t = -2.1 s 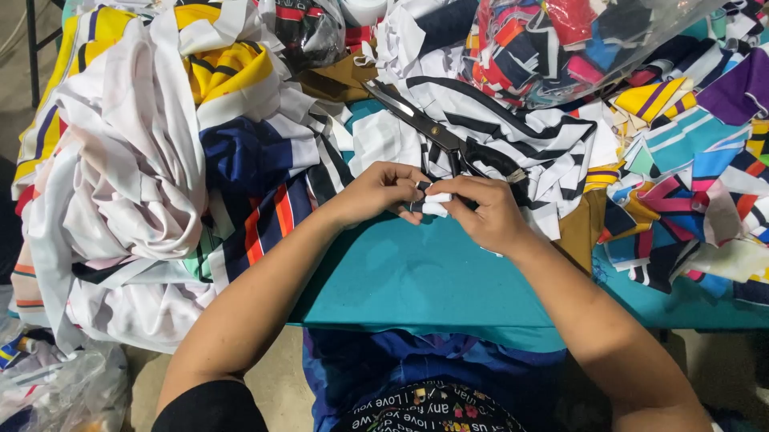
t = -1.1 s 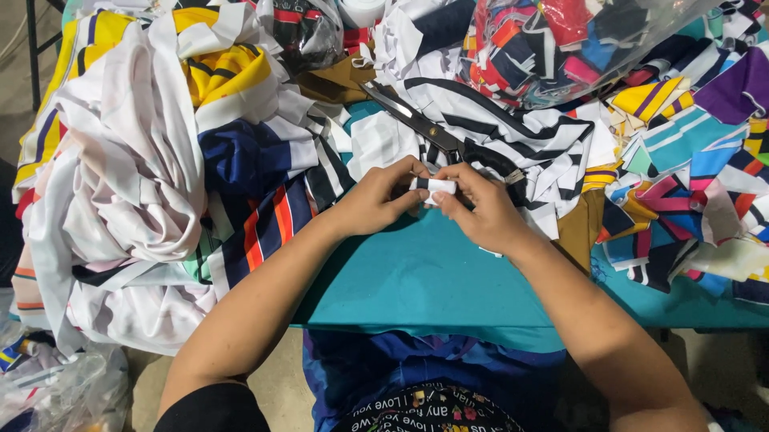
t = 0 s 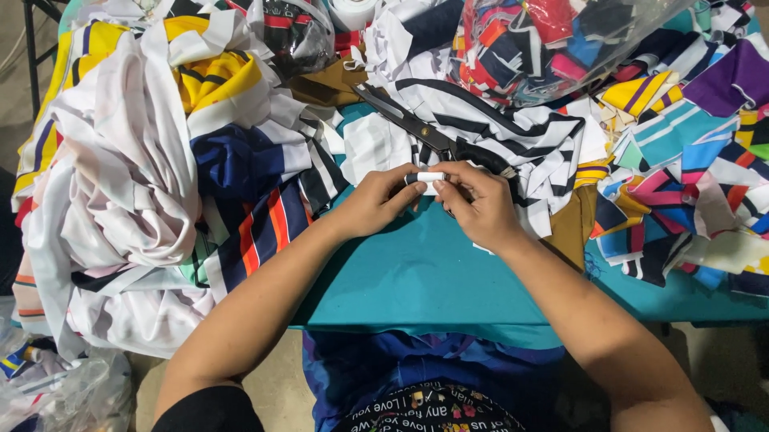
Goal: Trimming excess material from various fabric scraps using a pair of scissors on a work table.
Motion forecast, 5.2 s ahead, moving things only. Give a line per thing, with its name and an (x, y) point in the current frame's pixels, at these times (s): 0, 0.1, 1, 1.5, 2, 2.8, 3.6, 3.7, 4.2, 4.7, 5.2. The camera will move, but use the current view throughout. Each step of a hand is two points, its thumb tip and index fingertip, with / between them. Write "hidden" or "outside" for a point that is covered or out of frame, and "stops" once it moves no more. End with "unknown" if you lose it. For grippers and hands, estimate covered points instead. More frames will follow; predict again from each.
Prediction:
large black scissors: (428, 133) (428, 133) (428, 133) (428, 133) (428, 133) (428, 133) (428, 133) (421, 136) (429, 126) (433, 138) (398, 145)
white fabric with black stripes: (501, 139) (501, 139) (501, 139) (501, 139) (501, 139) (501, 139) (501, 139) (471, 125) (476, 127) (477, 139) (473, 135)
small folded white and black fabric strip: (428, 181) (428, 181) (450, 161) (425, 165) (422, 165) hidden hidden hidden hidden hidden hidden
left hand: (421, 182)/(428, 189) (422, 182)/(428, 189) (437, 162)/(430, 151) (426, 161)/(424, 163) (424, 163)/(421, 169) (397, 132)/(389, 121) (412, 158)/(399, 140) (404, 159)/(396, 145) (363, 116)/(365, 109) (433, 172)/(438, 153) (417, 150)/(419, 171)
right hand: (440, 179)/(431, 172) (440, 178)/(431, 171) (456, 165)/(471, 152) outside/(687, 8) (563, 62)/(565, 88) (441, 164)/(448, 137) (449, 168)/(453, 143) (450, 171)/(454, 145) (464, 166)/(471, 151) (460, 183)/(461, 171) (446, 189)/(444, 167)

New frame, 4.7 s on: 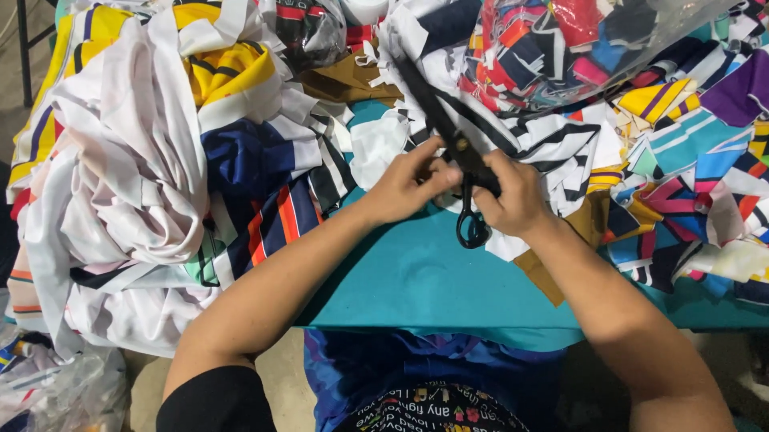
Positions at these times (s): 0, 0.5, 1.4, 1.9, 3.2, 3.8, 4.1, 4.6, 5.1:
large black scissors: (455, 138) (423, 145) (414, 149) (473, 105) (515, 73) (444, 119) (475, 94) (466, 103) (493, 79)
white fabric with black stripes: (511, 142) (502, 137) (502, 137) (469, 143) (453, 150) (434, 175) (445, 181) (436, 199) (432, 152)
left hand: (460, 174)/(464, 154) (440, 150)/(441, 172) (447, 156)/(454, 164) (458, 202)/(451, 177) (382, 173)/(379, 162) (433, 263)/(438, 261) (405, 206)/(407, 180) (388, 172)/(368, 144) (336, 102)/(352, 66)
right hand: (480, 185)/(481, 172) (469, 191)/(469, 169) (445, 236)/(451, 166) (469, 188)/(488, 144) (494, 139)/(526, 105) (464, 173)/(480, 137) (482, 157)/(504, 121) (464, 161)/(489, 127) (479, 145)/(512, 110)

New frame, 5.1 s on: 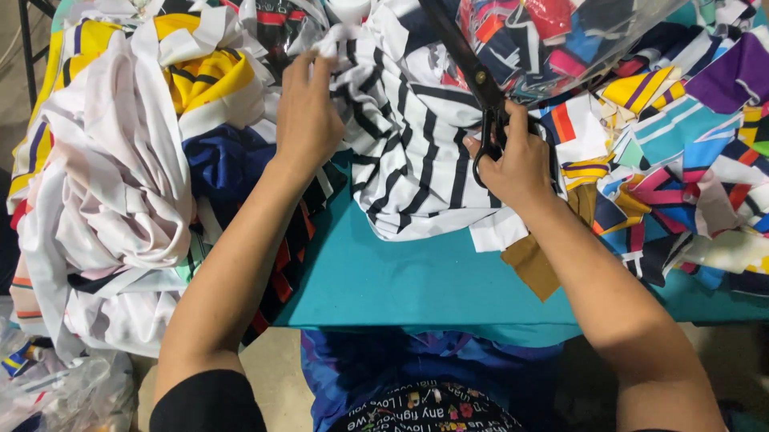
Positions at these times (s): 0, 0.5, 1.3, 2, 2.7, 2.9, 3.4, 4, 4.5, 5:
large black scissors: (478, 74) (429, 117) (431, 125) (484, 82) (463, 93) (489, 79) (444, 112) (454, 101) (437, 113) (441, 114)
white fabric with black stripes: (423, 150) (412, 148) (421, 145) (426, 136) stops
left hand: (325, 104)/(339, 67) (345, 94)/(351, 104) (367, 142)/(366, 94) (376, 167)/(392, 116) (367, 133)/(355, 70) (377, 157)/(397, 128) (373, 134)/(385, 115) (351, 110)/(364, 97) (366, 133)/(372, 95) (363, 130)/(357, 86)
right hand: (470, 141)/(502, 105) (450, 170)/(467, 137) (437, 187)/(458, 141) (486, 141)/(508, 112) (492, 156)/(499, 120) (504, 143)/(516, 107) (449, 170)/(467, 134) (455, 163)/(477, 125) (446, 177)/(468, 134) (477, 175)/(476, 131)

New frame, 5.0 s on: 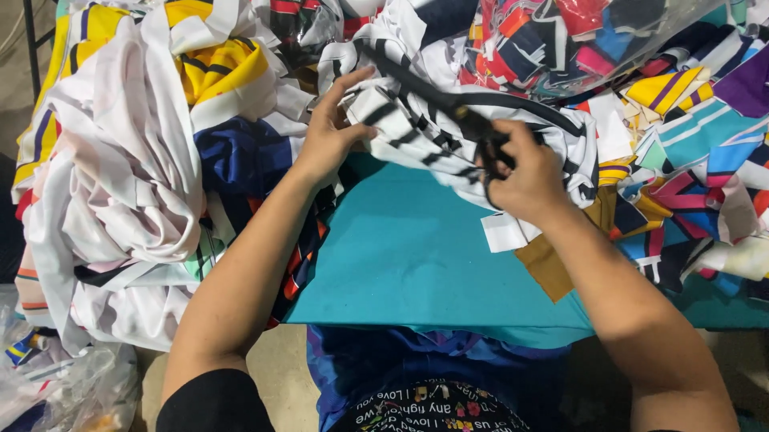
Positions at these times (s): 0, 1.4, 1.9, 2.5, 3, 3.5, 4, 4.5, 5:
large black scissors: (455, 109) (596, 81) (544, 115) (516, 138) (559, 72) (382, 84) (437, 23) (364, 40) (441, 7)
white fabric with black stripes: (442, 132) (443, 141) (444, 150) (452, 143) (455, 150) (442, 176) (447, 160) (443, 167) (437, 133)
left hand: (375, 124)/(370, 79) (363, 204)/(389, 183) (389, 227)/(430, 203) (411, 153)/(407, 102) (437, 225)/(477, 196) (438, 273)/(486, 249) (440, 238)/(475, 215) (424, 285)/(463, 285) (428, 215)/(452, 187)
right hand: (490, 173)/(491, 127) (544, 137)/(585, 103) (515, 199)/(554, 155) (541, 200)/(552, 163) (524, 137)/(557, 84) (415, 134)/(426, 94) (414, 72)/(444, 27) (385, 99)/(400, 62) (437, 20)/(426, 26)

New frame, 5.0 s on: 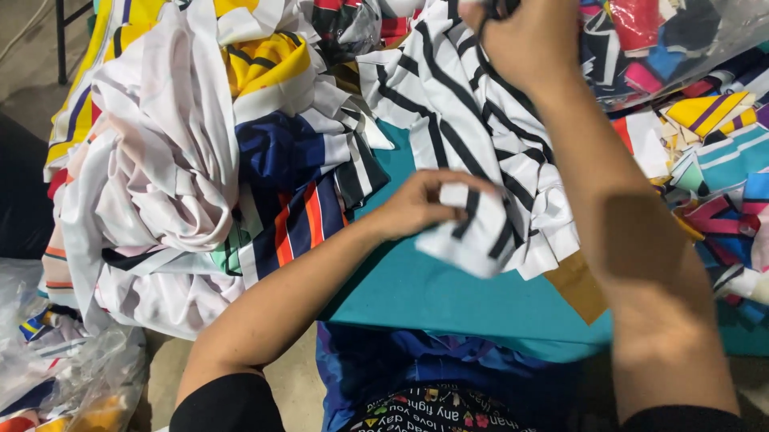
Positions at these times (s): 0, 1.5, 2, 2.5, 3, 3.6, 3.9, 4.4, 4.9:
large black scissors: (495, 12) (501, 123) (566, 117) (499, 120) (569, 110) (545, 108) (564, 136) (504, 241) (477, 221)
white fabric with black stripes: (478, 138) (488, 130) (489, 117) (488, 120) (487, 113) (484, 113) (487, 114) (492, 119) (495, 115)
left hand: (462, 219)/(490, 194) (443, 175)/(471, 167) (436, 137)/(452, 109) (429, 126)/(444, 114) (423, 124)/(441, 105) (433, 134)/(444, 100) (432, 115)/(435, 88) (433, 116)/(437, 85) (430, 118)/(435, 80)
right hand: (489, 25)/(478, 29) (514, 180)/(537, 145) (532, 166)/(570, 139) (508, 175)/(532, 147) (525, 169)/(561, 137) (522, 174)/(551, 144) (549, 205)/(534, 159) (554, 291)/(488, 251) (514, 271)/(465, 252)

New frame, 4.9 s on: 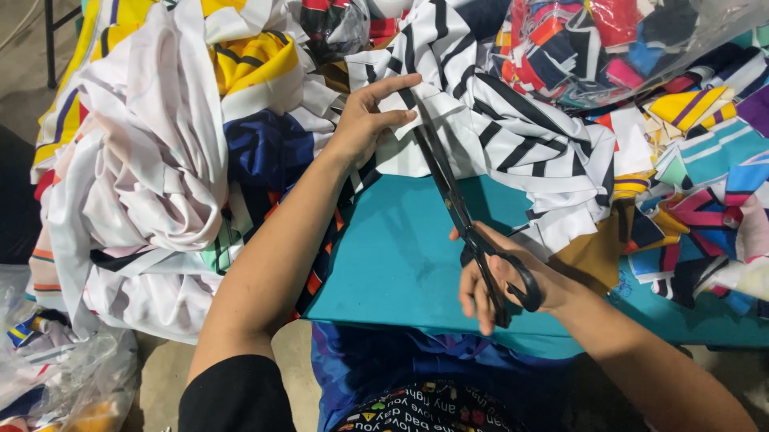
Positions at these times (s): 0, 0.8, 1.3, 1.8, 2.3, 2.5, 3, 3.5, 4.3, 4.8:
large black scissors: (460, 216) (431, 190) stops
left hand: (415, 118)/(420, 81) (399, 118)/(401, 60) (402, 114)/(400, 65) (404, 120)/(404, 65) (400, 121)/(400, 61) (400, 121)/(399, 58) (404, 128)/(403, 60) (403, 124)/(402, 59) (399, 110)/(395, 59) (403, 121)/(400, 59)
right hand: (496, 264)/(450, 247) (461, 245)/(426, 224) (455, 244)/(426, 224) (449, 248)/(426, 226) (437, 253)/(424, 227) stops

